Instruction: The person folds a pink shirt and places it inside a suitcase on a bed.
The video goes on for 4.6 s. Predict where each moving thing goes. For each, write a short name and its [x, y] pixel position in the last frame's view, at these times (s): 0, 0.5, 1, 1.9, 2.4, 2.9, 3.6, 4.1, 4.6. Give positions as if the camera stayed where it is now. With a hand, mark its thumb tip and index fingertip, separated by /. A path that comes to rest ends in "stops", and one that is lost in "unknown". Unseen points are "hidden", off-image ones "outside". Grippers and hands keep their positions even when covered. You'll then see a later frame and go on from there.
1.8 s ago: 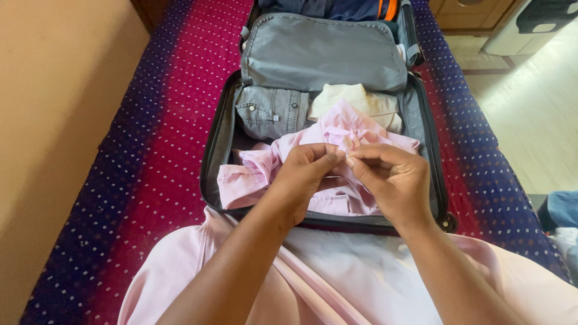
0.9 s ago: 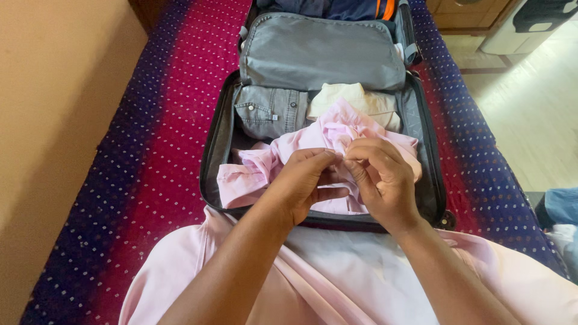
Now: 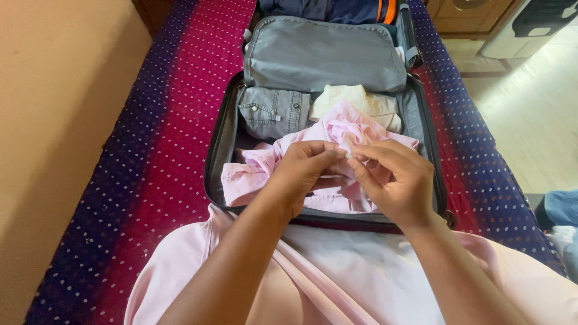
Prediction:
pink long-sleeved shirt: [336, 135] [336, 136] [335, 138] [337, 131] [342, 149] [328, 156] [361, 151] [345, 156] [363, 145]
left hand: [340, 151]/[344, 159] [338, 153]/[343, 162] [344, 154]/[349, 164] [357, 154]/[355, 159] [339, 162]/[334, 159] [278, 152]/[261, 148] [318, 168]/[306, 127] [330, 95]/[324, 118] [397, 80]/[391, 64]
right hand: [355, 160]/[358, 151] [349, 167]/[352, 156] [355, 164]/[358, 161] [359, 166]/[360, 151] [374, 156]/[378, 139] [364, 155]/[373, 135] [451, 124]/[454, 105] [421, 135]/[399, 130] [380, 103]/[381, 89]

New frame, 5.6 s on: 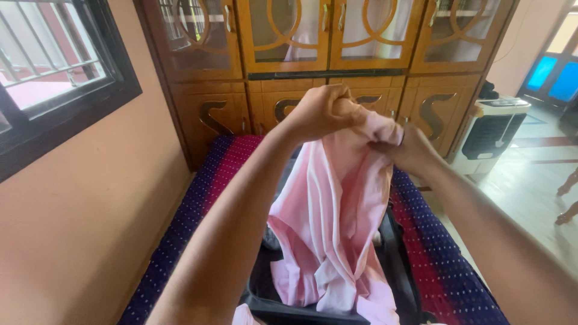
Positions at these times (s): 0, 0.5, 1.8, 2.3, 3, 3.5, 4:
pink long-sleeved shirt: [334, 208] [351, 205] [346, 213] [364, 153] [308, 170] [357, 189] [330, 210]
left hand: [359, 120]/[349, 99] [359, 142]/[358, 128] [335, 151]/[344, 95] outside [329, 7]/[320, 2] [280, 72]/[285, 76] [285, 133]/[289, 125]
right hand: [373, 147]/[371, 133] [387, 113]/[376, 116] [396, 120]/[394, 105] [440, 46]/[473, 4] [368, 127]/[377, 95] [436, 80]/[419, 112] [382, 133]/[377, 146]

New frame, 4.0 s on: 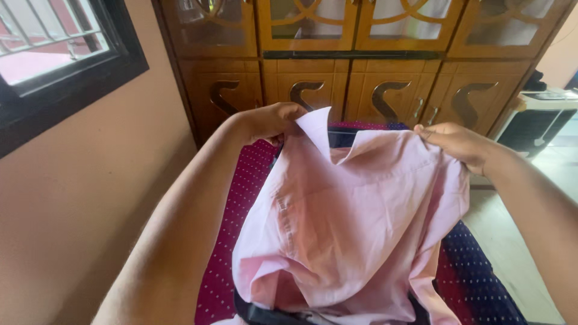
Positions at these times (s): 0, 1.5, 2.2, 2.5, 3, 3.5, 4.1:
pink long-sleeved shirt: [352, 221] [335, 224] [343, 216] [338, 215] [338, 219] [340, 219] [342, 224]
left hand: [305, 135]/[310, 125] [293, 226]/[278, 227] [318, 261]/[303, 239] [324, 261]/[312, 241] [319, 241]/[324, 240] [318, 239]/[324, 235] [330, 261]/[330, 263]
right hand: [416, 137]/[408, 150] [340, 237]/[340, 215] [342, 226]/[337, 226] [352, 219]/[347, 219] [329, 273]/[333, 242] [348, 268]/[342, 244] [354, 262]/[348, 248]

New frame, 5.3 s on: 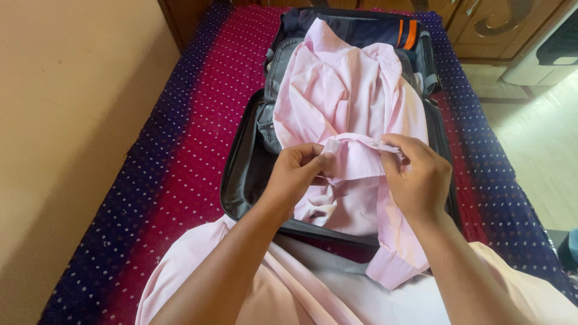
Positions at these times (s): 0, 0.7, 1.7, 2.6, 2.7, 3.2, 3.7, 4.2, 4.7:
left hand: [329, 155]/[334, 162] [326, 150]/[321, 157] [337, 163]/[340, 166] [339, 163]/[340, 158] [339, 164]/[343, 159] [338, 165]/[343, 161] [340, 166]/[346, 164] stops
right hand: [386, 151]/[384, 138] [371, 178]/[352, 172] [348, 174]/[346, 165] [346, 172]/[346, 163] [345, 172]/[346, 164] [349, 173]/[349, 164] [347, 172]/[349, 165] [348, 174]/[351, 155] [350, 174]/[346, 154]

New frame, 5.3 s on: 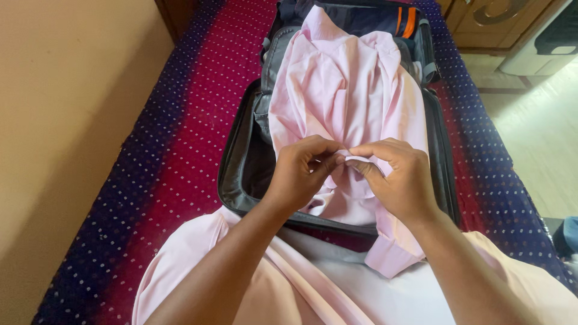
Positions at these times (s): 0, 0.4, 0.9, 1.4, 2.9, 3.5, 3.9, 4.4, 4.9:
right hand: [350, 162]/[355, 150] [348, 167]/[349, 153] [349, 161]/[352, 157] [351, 170]/[351, 161] [355, 166]/[354, 160] [353, 165]/[373, 177] [353, 162]/[359, 163] [351, 164]/[357, 163] [360, 169]/[354, 168]

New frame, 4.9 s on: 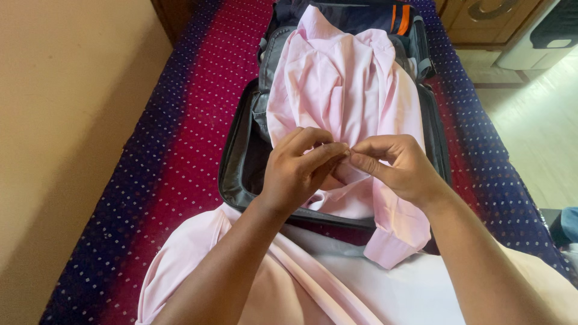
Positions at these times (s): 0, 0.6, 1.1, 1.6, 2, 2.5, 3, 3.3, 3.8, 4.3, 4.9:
left hand: [342, 159]/[343, 147] [346, 168]/[347, 156] [340, 159]/[341, 151] [343, 158]/[339, 150] [338, 151]/[332, 132] [339, 172]/[329, 163] [333, 176]/[342, 156] [334, 184]/[342, 161] [361, 182]/[365, 158] [363, 179]/[362, 162] [357, 180]/[356, 165]
right hand: [354, 163]/[349, 162] [355, 171]/[355, 168] [351, 166]/[351, 154] [352, 156]/[354, 153] [358, 145]/[361, 133] [372, 164]/[361, 155] [357, 165]/[371, 156] [364, 162]/[371, 151] [356, 167]/[365, 154] [353, 165]/[350, 148] [357, 168]/[344, 161]

